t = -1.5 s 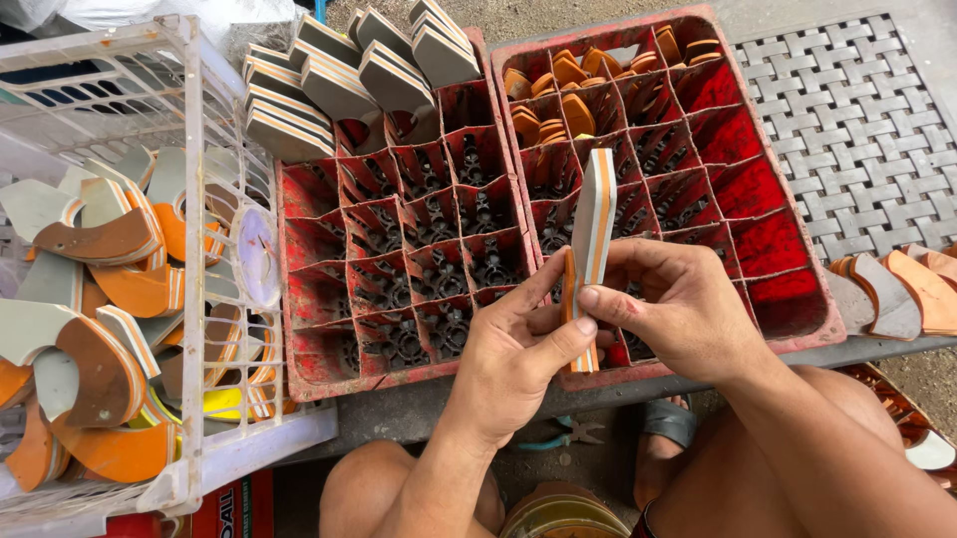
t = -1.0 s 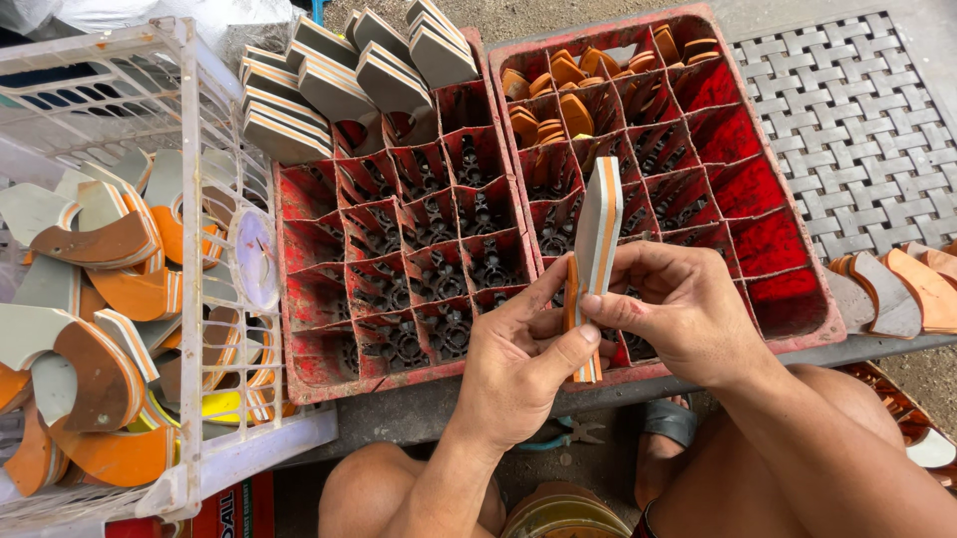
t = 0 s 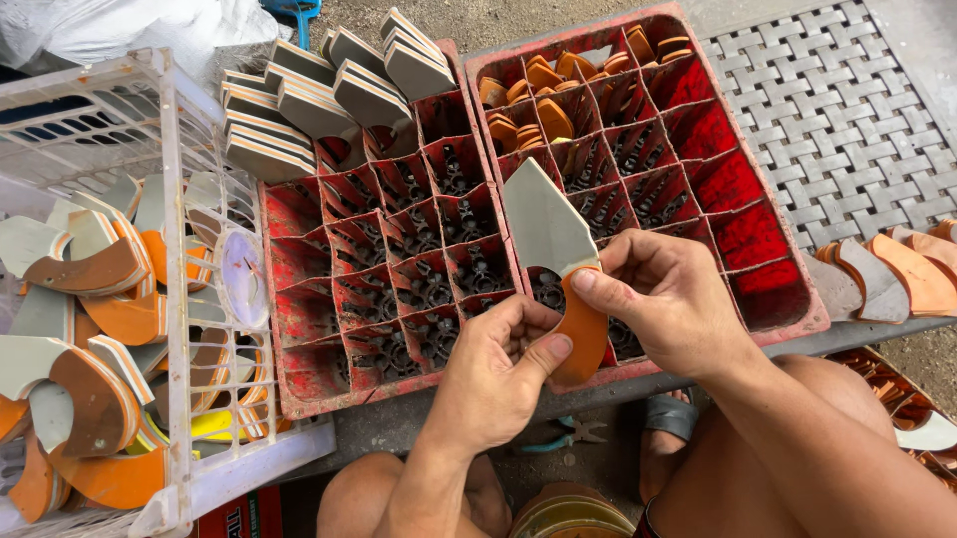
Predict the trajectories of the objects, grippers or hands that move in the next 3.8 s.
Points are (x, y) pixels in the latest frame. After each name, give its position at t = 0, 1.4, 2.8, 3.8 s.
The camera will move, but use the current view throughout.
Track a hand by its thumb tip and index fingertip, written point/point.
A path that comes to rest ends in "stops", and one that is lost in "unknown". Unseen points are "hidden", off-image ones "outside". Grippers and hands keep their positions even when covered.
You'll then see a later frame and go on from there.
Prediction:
grey foam knife with orange handle: (570, 275) (580, 270) (549, 276) (172, 256)
left hand: (569, 337)/(570, 329) (621, 365)/(556, 316) (568, 335)/(542, 359) (266, 410)/(222, 361)
right hand: (586, 280)/(586, 279) (591, 277)/(578, 262) (564, 277)/(551, 258) (672, 185)/(679, 172)

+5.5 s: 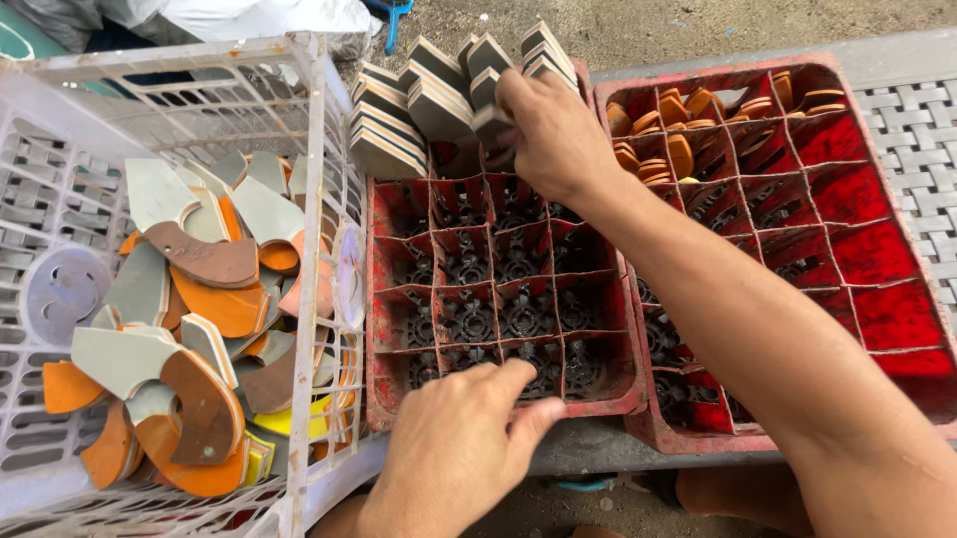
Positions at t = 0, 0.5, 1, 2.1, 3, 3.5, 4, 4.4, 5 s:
grey layered foam knife blank: (496, 138) (639, 248) (565, 284) (557, 281) (557, 286) (558, 294) (561, 298) (567, 300) (572, 304)
left hand: (551, 403)/(521, 384) (583, 386)/(622, 313) (579, 310)/(582, 294) (568, 306)/(566, 291) (569, 310)/(564, 286) (571, 320)/(563, 286) (571, 323)/(563, 288) (574, 327)/(565, 290) (578, 330)/(565, 288)
right hand: (520, 119)/(508, 91) (667, 197)/(633, 144) (709, 124)/(706, 105) (692, 162)/(685, 153) (698, 156)/(678, 155) (691, 163)/(683, 153) (701, 155)/(681, 149) stops

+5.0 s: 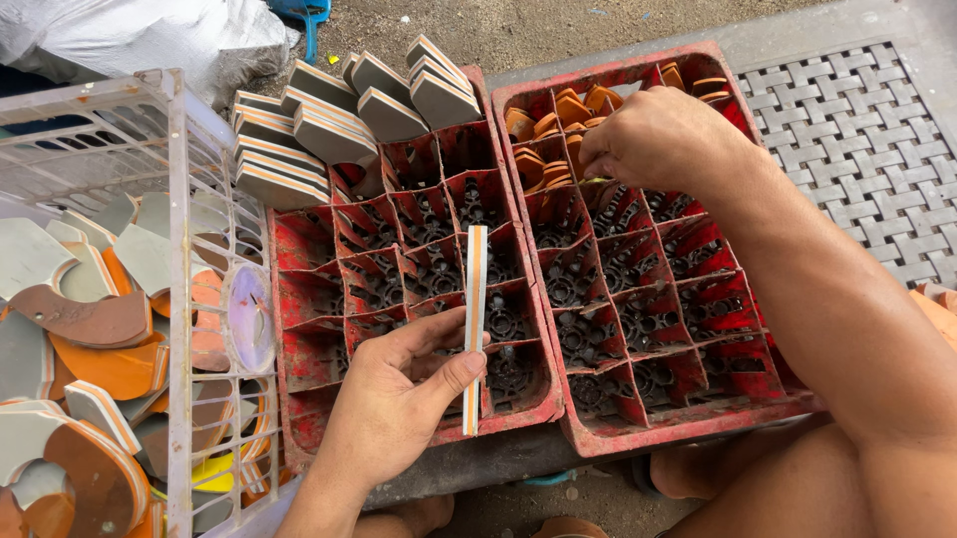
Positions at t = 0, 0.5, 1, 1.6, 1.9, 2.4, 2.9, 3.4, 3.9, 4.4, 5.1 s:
grey layered foam knife blank: (474, 332) (475, 335) (476, 335) (475, 337) (480, 337) (478, 337) (457, 319) (470, 326) (477, 327) (465, 316) (529, 352)
yellow foam handle piece: hidden hidden hidden hidden hidden (604, 172) (590, 185) (589, 172) (576, 173) (672, 187) (566, 407)
left hand: (481, 358)/(473, 314) (480, 362)/(472, 314) (481, 362)/(473, 315) (479, 366)/(470, 316) (485, 366)/(476, 317) (482, 365)/(473, 317) (468, 347)/(477, 321) (476, 358)/(475, 313) (483, 358)/(481, 316) (472, 345)/(489, 318) (538, 385)/(538, 334)
right hand: (601, 162)/(588, 156) (591, 156)/(592, 152) (592, 177)/(583, 157) (599, 168)/(585, 160) (590, 176)/(583, 164) (629, 157)/(607, 158) (659, 118)/(642, 92) (600, 174)/(611, 162) (580, 172)/(591, 156) (672, 160)/(655, 127) (573, 387)/(557, 347)

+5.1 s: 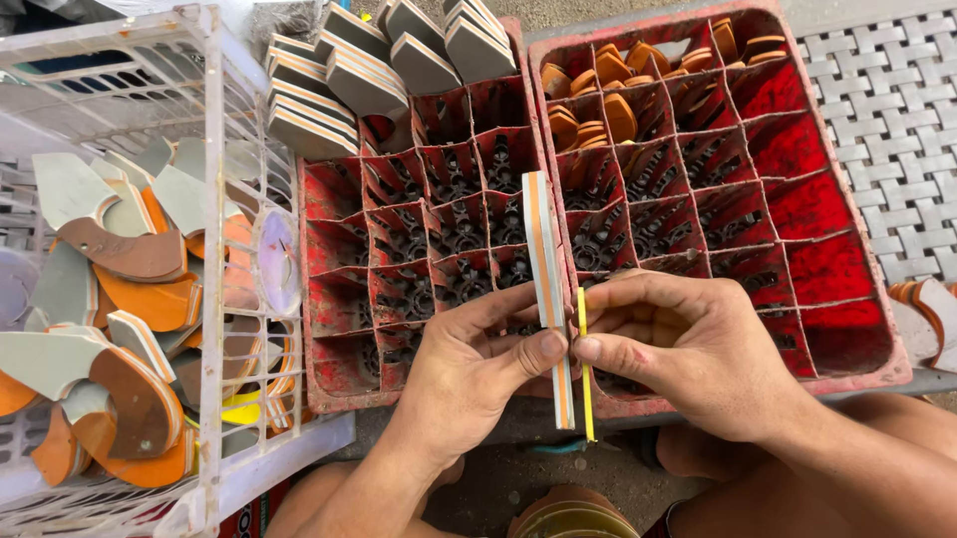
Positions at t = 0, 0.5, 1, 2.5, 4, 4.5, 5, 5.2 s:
grey layered foam knife blank: (550, 306) (560, 317) (568, 320) (554, 285) (565, 332) (568, 300) (581, 269) (589, 273)
yellow foam handle piece: (585, 363) (585, 368) (587, 374) (579, 334) (588, 360) (602, 361) (595, 332) (596, 341)
left hand: (558, 338)/(560, 291) (568, 348)/(568, 297) (567, 352)/(566, 299) (577, 360)/(589, 303) (594, 390)/(574, 285) (586, 388)/(587, 313) (581, 343)/(584, 331) (585, 352)/(584, 340)
right hand: (593, 345)/(579, 306) (593, 345)/(575, 310) (594, 348)/(575, 313) (592, 417)/(568, 253) (582, 348)/(572, 309) (586, 338)/(576, 315) (605, 285)/(592, 292) (602, 298)/(607, 298)

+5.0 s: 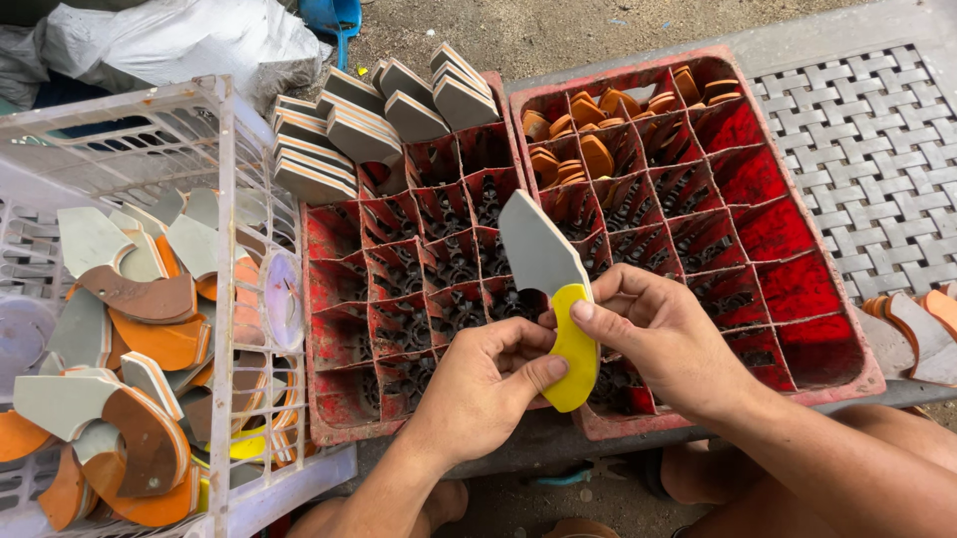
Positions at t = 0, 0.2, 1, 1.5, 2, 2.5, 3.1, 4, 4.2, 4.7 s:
grey layered foam knife blank: (559, 291) (567, 294) (590, 287) (576, 297) (468, 238) (428, 235) (430, 237) (534, 275) (546, 278) (557, 285)
yellow foam handle piece: (574, 350) (576, 358) (573, 342) (557, 344) (474, 285) (419, 278) (414, 277) (531, 329) (541, 330) (552, 334)
yellow foam handle piece: hidden hidden hidden hidden hidden hidden (603, 181) (591, 332) (577, 328) (573, 330)
left hand: (564, 362)/(568, 350) (568, 370)/(568, 359) (588, 383)/(574, 307) (591, 383)/(567, 315) (515, 322)/(500, 280) (450, 299)/(468, 267) (434, 291)/(466, 254) (564, 373)/(562, 311) (577, 374)/(568, 309) (584, 378)/(578, 315)
right hand: (581, 305)/(572, 312) (580, 318)/(586, 318) (587, 334)/(626, 309) (578, 344)/(594, 331) (600, 166)/(596, 153) (612, 176)/(600, 166) (613, 181)/(602, 169) (604, 322)/(597, 295) (583, 330)/(577, 292) (581, 334)/(573, 300)

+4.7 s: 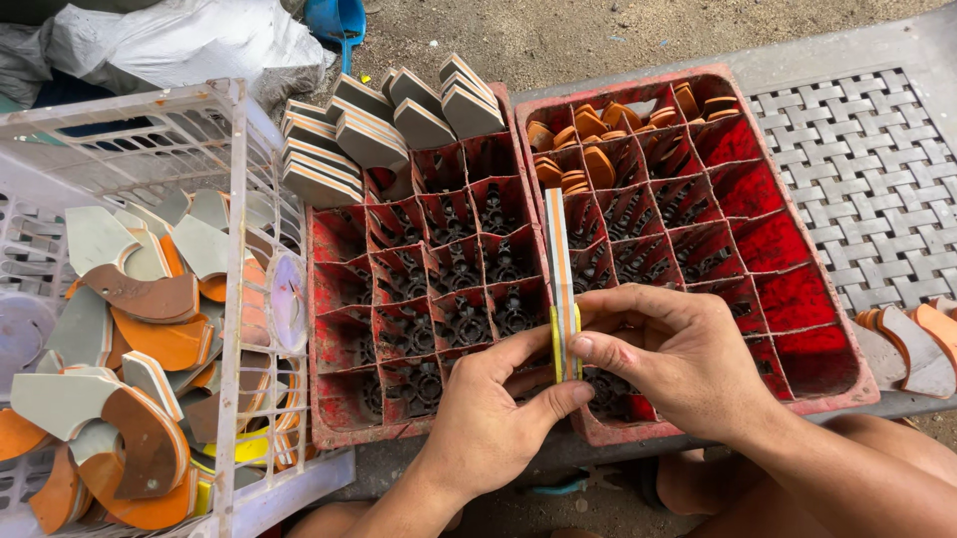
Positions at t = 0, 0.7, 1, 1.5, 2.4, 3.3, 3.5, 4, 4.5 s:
grey layered foam knife blank: (562, 296) (604, 337) (614, 321) (598, 312) (593, 314) (594, 307) (603, 307) (610, 319) (611, 311)
yellow foam handle piece: (556, 345) (595, 388) (583, 353) (573, 353) (571, 356) (584, 367) (590, 368) stops
yellow foam handle piece: (577, 341) (621, 377) (610, 391) (601, 394) (598, 396) (618, 390) (625, 395) (633, 410) (607, 418)
left hand: (589, 390)/(582, 326) (568, 387)/(591, 365) (596, 390)/(605, 363) (581, 365)/(593, 356) (585, 373)/(597, 373) (556, 350)/(605, 378) (568, 361)/(609, 381) (572, 371)/(612, 382) (573, 371)/(617, 384)
right hand: (585, 346)/(576, 311) (625, 333)/(591, 309) (614, 333)/(575, 295) (576, 331)/(564, 307) (572, 334)/(560, 311) (586, 325)/(565, 307) (593, 328)/(567, 311) (592, 345)/(565, 313) (617, 341)/(568, 301)

